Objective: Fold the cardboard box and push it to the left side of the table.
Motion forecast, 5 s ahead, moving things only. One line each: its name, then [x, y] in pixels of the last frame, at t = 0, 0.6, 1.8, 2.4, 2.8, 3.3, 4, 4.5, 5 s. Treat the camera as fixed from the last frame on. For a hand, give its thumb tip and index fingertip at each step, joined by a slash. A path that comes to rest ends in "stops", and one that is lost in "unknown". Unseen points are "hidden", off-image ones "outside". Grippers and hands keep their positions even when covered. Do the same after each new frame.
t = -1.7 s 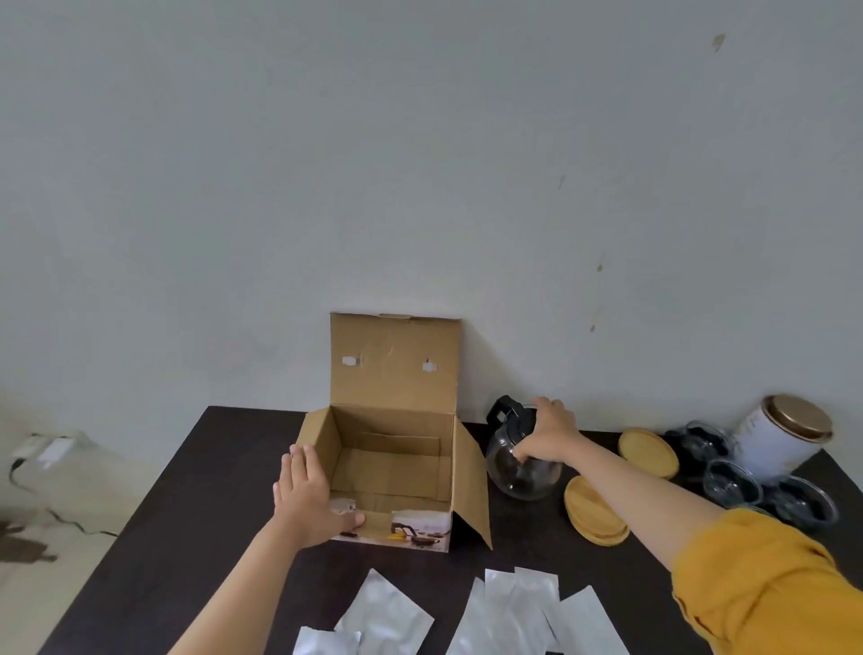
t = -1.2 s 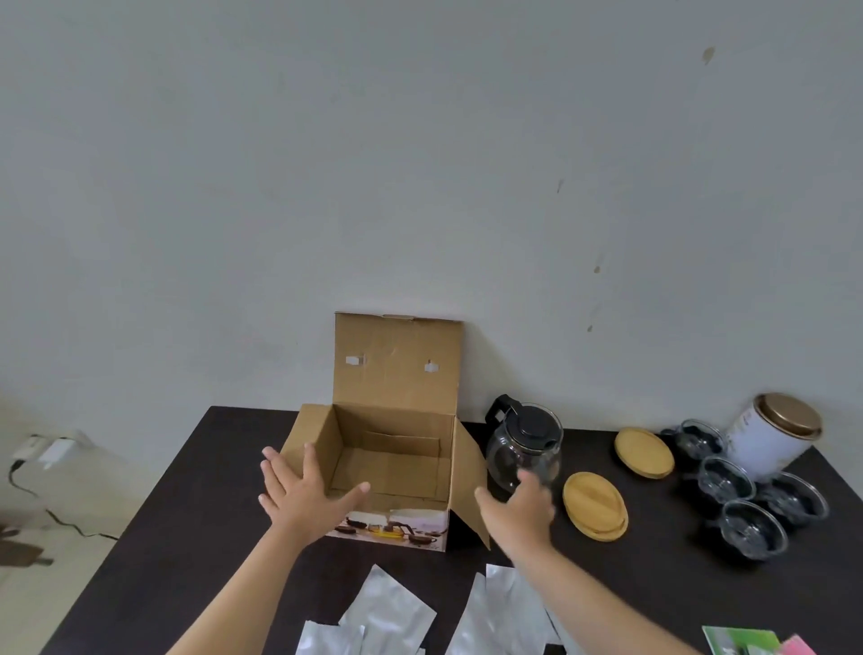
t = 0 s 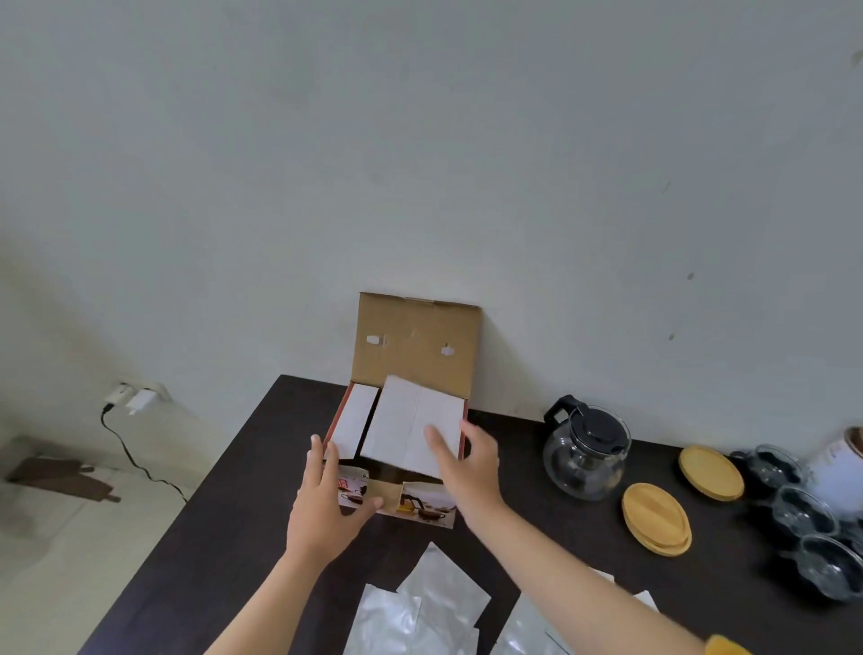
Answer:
red cardboard tea set box: [402, 446] [402, 445] [396, 446] [396, 445] [397, 445] [399, 444] [399, 442] [417, 432] [469, 413]
left hand: [383, 495]/[329, 435] [384, 496]/[330, 434] [345, 465]/[322, 443] [340, 454]/[321, 458] [346, 461]/[317, 452] [370, 465]/[357, 437] [379, 470]/[355, 437] [389, 468]/[374, 430] [438, 431]/[430, 400]
right hand: [422, 423]/[443, 420] [450, 322]/[479, 313] [439, 470]/[439, 442] [441, 470]/[440, 442] [438, 472]/[439, 450] [408, 503]/[403, 491] [399, 477]/[421, 440] [417, 474]/[464, 424] [499, 450]/[514, 395]

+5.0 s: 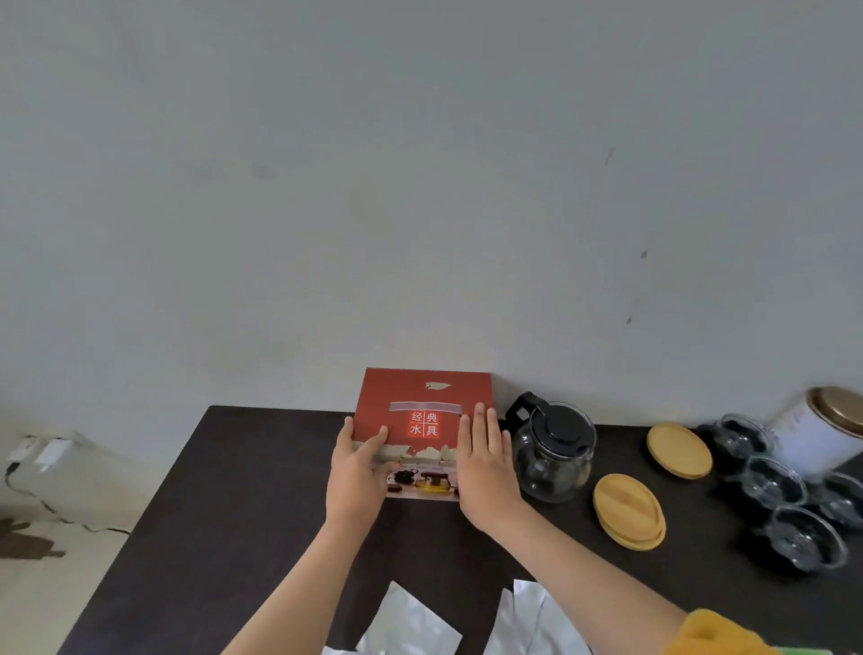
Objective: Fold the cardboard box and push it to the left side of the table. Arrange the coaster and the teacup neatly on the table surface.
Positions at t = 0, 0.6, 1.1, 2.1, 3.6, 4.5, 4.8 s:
round wooden coaster: [628, 508] [628, 508] [625, 509] [697, 525] [707, 525] stops
round wooden coaster: [680, 448] [680, 448] [680, 448] [680, 448] [612, 448] stops
glass teacup with black handle: [740, 439] [740, 439] [740, 439] [740, 439] [740, 439] [733, 430] [670, 427]
left hand: [388, 457]/[377, 422] [466, 502]/[448, 456] [696, 607]/[577, 529] [685, 612]/[576, 530] stops
right hand: [459, 469]/[469, 406] [561, 500]/[550, 485] [635, 543]/[624, 464] [720, 566]/[684, 490] [623, 449]/[632, 428] [729, 446]/[750, 423] [669, 444]/[682, 412]

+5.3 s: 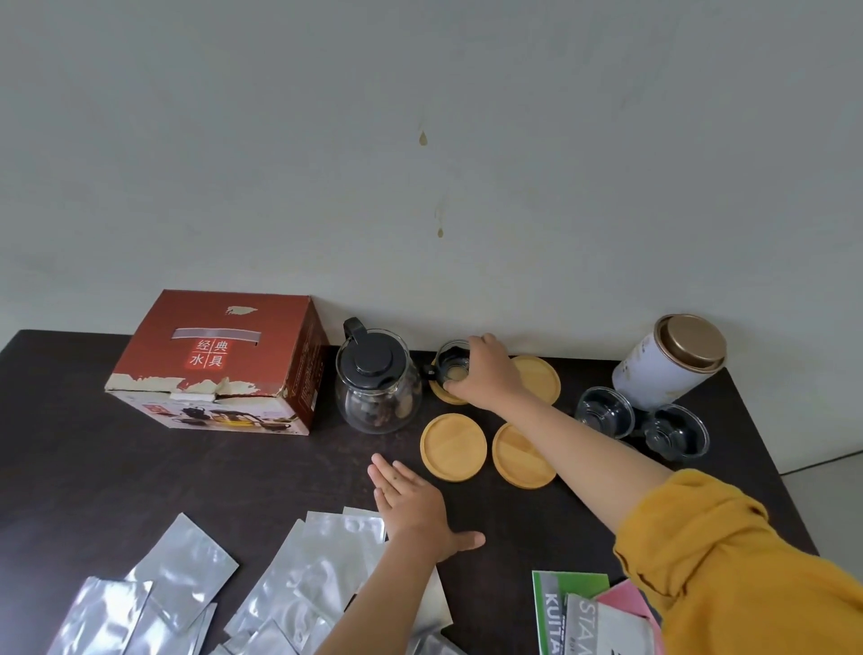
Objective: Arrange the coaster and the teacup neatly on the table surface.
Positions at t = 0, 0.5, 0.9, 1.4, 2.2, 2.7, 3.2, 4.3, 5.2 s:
glass teacup with black handle: [604, 413] [604, 413] [602, 411] [554, 372] [539, 373] stops
glass teacup with black handle: [623, 473] [623, 473] [623, 473] [623, 473] [623, 473] [621, 477] [598, 470] [458, 438] [454, 438]
right hand: [444, 380]/[466, 344] [517, 414]/[542, 363] [587, 432]/[607, 397] [539, 390]/[560, 351] [581, 444]/[616, 405] [581, 494]/[648, 476] [559, 481]/[611, 465] [442, 448]/[496, 417] [640, 425]/[701, 441]

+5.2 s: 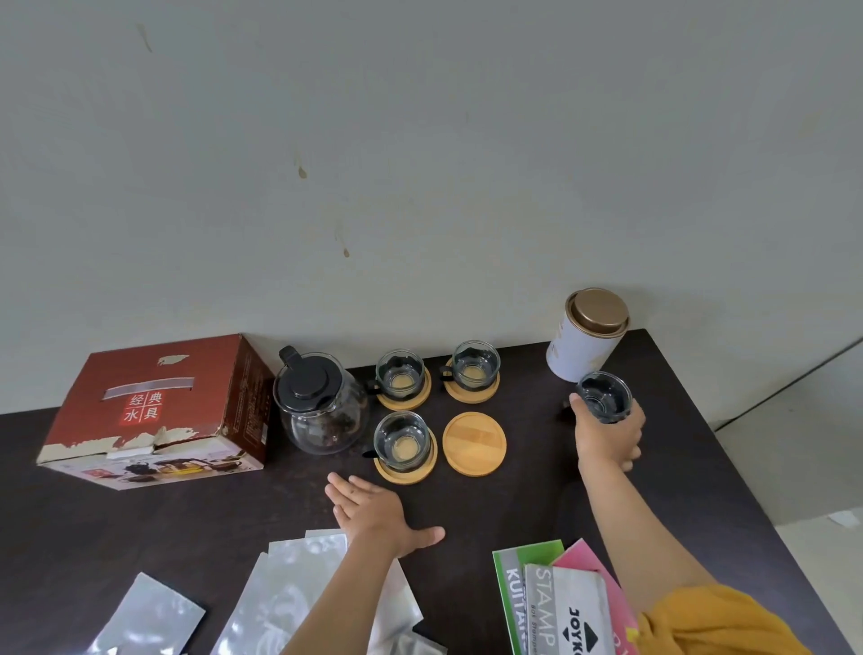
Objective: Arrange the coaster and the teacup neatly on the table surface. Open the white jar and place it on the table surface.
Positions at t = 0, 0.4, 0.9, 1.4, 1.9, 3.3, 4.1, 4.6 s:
glass teacup with black handle: [603, 398] [559, 414] [484, 434] stops
white cylindrical jar: [584, 340] [584, 340] [584, 340] [584, 340] [584, 340] [561, 342] stops
round gold jar lid: [597, 311] [597, 311] [597, 311] [597, 311] [597, 311] [597, 418] [569, 413] [572, 414]
left hand: [440, 531]/[344, 478] [440, 531]/[344, 478] [440, 532]/[345, 477] [439, 529]/[346, 478] [516, 479]/[482, 454] [585, 359]/[543, 316] [561, 386]/[509, 342] [445, 553]/[398, 493]
right hand: [572, 396]/[628, 399] [529, 414]/[580, 409] [449, 439]/[507, 427] [462, 465]/[528, 437] [575, 404]/[605, 387] [581, 432]/[617, 394] [550, 433]/[589, 390] [464, 578]/[500, 520]

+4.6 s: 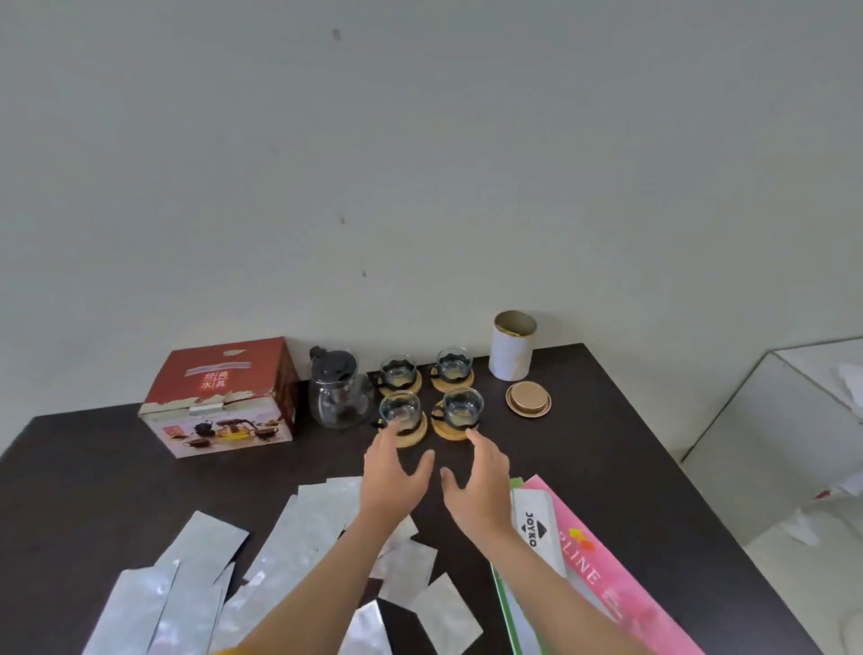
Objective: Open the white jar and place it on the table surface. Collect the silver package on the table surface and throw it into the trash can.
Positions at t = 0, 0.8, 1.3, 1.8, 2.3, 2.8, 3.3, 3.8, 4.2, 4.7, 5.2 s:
bunch of silver foil packets: [310, 560] [310, 560] [315, 577] [318, 582] [308, 565] [306, 575] [294, 599] [279, 586] [288, 589] [277, 593] [287, 604]
left hand: [430, 451]/[397, 420] outside outside/[220, 626] outside/[224, 573] [239, 548]/[190, 537] [215, 588]/[191, 571] [212, 582]/[201, 557] [204, 584]/[189, 560] [268, 638]/[192, 577] [257, 615]/[213, 579] [256, 616]/[194, 582]
right hand: [443, 469]/[467, 432] outside/[473, 628] [273, 652]/[320, 600] [374, 515]/[404, 489] [319, 591]/[367, 547] [324, 481]/[354, 468] [286, 533]/[324, 496] [258, 563]/[299, 523] [263, 512]/[284, 477] [250, 569]/[280, 501] [223, 577]/[206, 535]

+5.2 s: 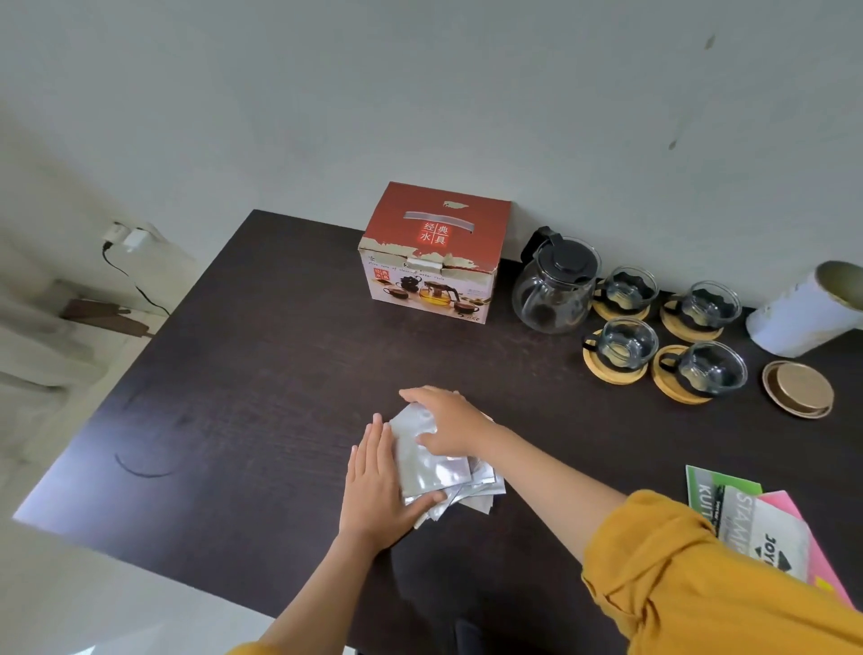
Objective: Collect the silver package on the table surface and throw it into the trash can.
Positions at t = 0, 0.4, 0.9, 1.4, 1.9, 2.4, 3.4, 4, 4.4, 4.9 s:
bunch of silver foil packets: [438, 462] [438, 456] [438, 459] [432, 463] [417, 465] [413, 490] [457, 485] outside outside outside
left hand: [448, 490]/[388, 426] [443, 490]/[400, 428] [440, 487]/[398, 429] [438, 487]/[398, 449] [412, 489]/[390, 416] [395, 489]/[384, 432] [435, 479]/[447, 464] outside outside outside
right hand: [416, 436]/[402, 389] [441, 452]/[486, 404] [435, 469]/[478, 425] [426, 474]/[458, 438] [410, 472]/[441, 449] [404, 495]/[440, 475] [446, 487]/[470, 470] outside outside outside

